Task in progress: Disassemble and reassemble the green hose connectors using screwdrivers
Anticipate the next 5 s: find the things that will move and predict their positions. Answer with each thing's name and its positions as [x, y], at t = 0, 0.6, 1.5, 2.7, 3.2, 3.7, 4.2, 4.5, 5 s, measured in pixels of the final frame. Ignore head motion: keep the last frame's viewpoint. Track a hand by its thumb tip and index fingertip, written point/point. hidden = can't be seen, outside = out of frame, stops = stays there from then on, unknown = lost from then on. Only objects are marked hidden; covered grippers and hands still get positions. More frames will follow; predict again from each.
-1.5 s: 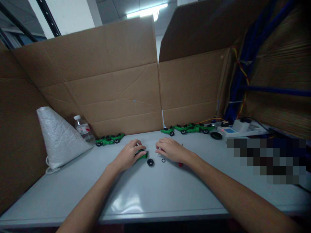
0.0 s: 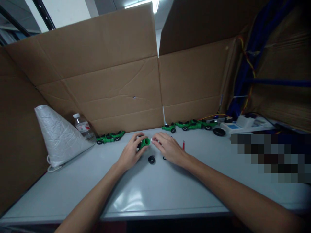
green hose connector: [143, 144] [144, 144] [145, 145] [145, 144] [148, 143] [147, 142] [150, 143] [150, 145] [151, 146]
small white ring insert: [153, 140] [151, 142] [149, 144] [149, 147] [150, 146] [149, 142] hidden hidden hidden
left hand: [147, 147]/[149, 139] [148, 148]/[150, 140] [149, 149]/[152, 140] [148, 150]/[153, 141] [150, 151]/[154, 141] [150, 148]/[152, 140] [154, 151]/[153, 138] [151, 149]/[151, 139] [151, 151]/[153, 141]
right hand: [153, 142]/[154, 143] [153, 142]/[152, 143] [152, 144]/[151, 147] [151, 145]/[152, 147] [150, 146]/[153, 139] [149, 142]/[148, 143] [152, 143]/[148, 143] [151, 143]/[149, 146] [152, 144]/[150, 148]

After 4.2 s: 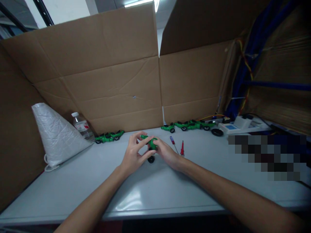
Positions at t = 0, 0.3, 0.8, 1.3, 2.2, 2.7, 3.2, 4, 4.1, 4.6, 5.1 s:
right hand: [152, 142]/[147, 143] [151, 143]/[148, 146] [152, 144]/[149, 148] [153, 143]/[152, 150] [155, 147]/[150, 148] [151, 147]/[149, 147] [150, 146]/[150, 149] [154, 142]/[151, 149] [155, 142]/[152, 149] [154, 143]/[152, 149] [154, 143]/[150, 148]

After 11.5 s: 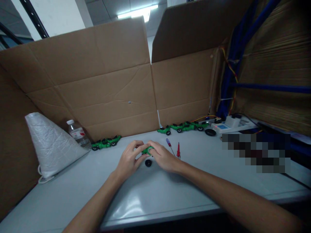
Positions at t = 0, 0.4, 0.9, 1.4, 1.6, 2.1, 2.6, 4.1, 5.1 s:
green hose connector: [148, 150] [148, 150] [146, 148] [145, 148] [146, 148] [145, 148] [143, 148] [142, 143] [145, 142]
left hand: [147, 156]/[150, 146] [147, 155]/[150, 145] [146, 154]/[149, 144] [145, 154]/[148, 144] [146, 154]/[149, 145] [146, 154]/[148, 143] [145, 153]/[147, 143] [141, 144]/[141, 138] [141, 144]/[145, 143]
right hand: [150, 149]/[147, 153] [150, 149]/[146, 151] [149, 149]/[146, 145] [151, 149]/[148, 145] [151, 150]/[148, 148] [150, 149]/[147, 147] [147, 147]/[145, 146] [147, 149]/[147, 148] [148, 144]/[150, 148]

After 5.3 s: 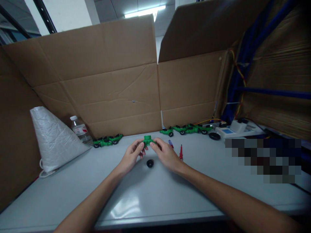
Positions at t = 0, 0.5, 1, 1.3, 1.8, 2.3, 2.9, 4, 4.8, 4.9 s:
green hose connector: [147, 141] [148, 141] [148, 141] [148, 142] [147, 144] [144, 146] hidden [138, 142] [140, 145] [140, 145]
black connector cap: [150, 163] [150, 163] [150, 163] [150, 163] [150, 163] [150, 163] [150, 164] [152, 152] [157, 150] [157, 149]
small white ring insert: hidden hidden hidden hidden [146, 138] [142, 141] hidden [138, 139] [143, 142] [144, 142]
right hand: [151, 144]/[152, 148] [152, 145]/[150, 146] [153, 145]/[151, 146] [153, 145]/[152, 147] [150, 150]/[149, 148] [147, 154]/[146, 147] [146, 171]/[149, 161] [151, 155]/[149, 152] [151, 149]/[153, 153] [151, 147]/[153, 151]

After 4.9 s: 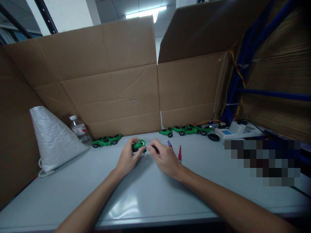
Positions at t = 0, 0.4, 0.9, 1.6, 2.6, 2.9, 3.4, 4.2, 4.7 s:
black connector cap: [155, 150] [151, 144] [149, 147] [148, 148] [147, 148] stops
right hand: [150, 148]/[151, 152] [151, 148]/[149, 143] [148, 151]/[146, 145] [147, 152]/[144, 148] [148, 153]/[147, 149] [149, 152]/[145, 146] [148, 150]/[146, 145] [148, 151]/[148, 148] [149, 152]/[147, 147]

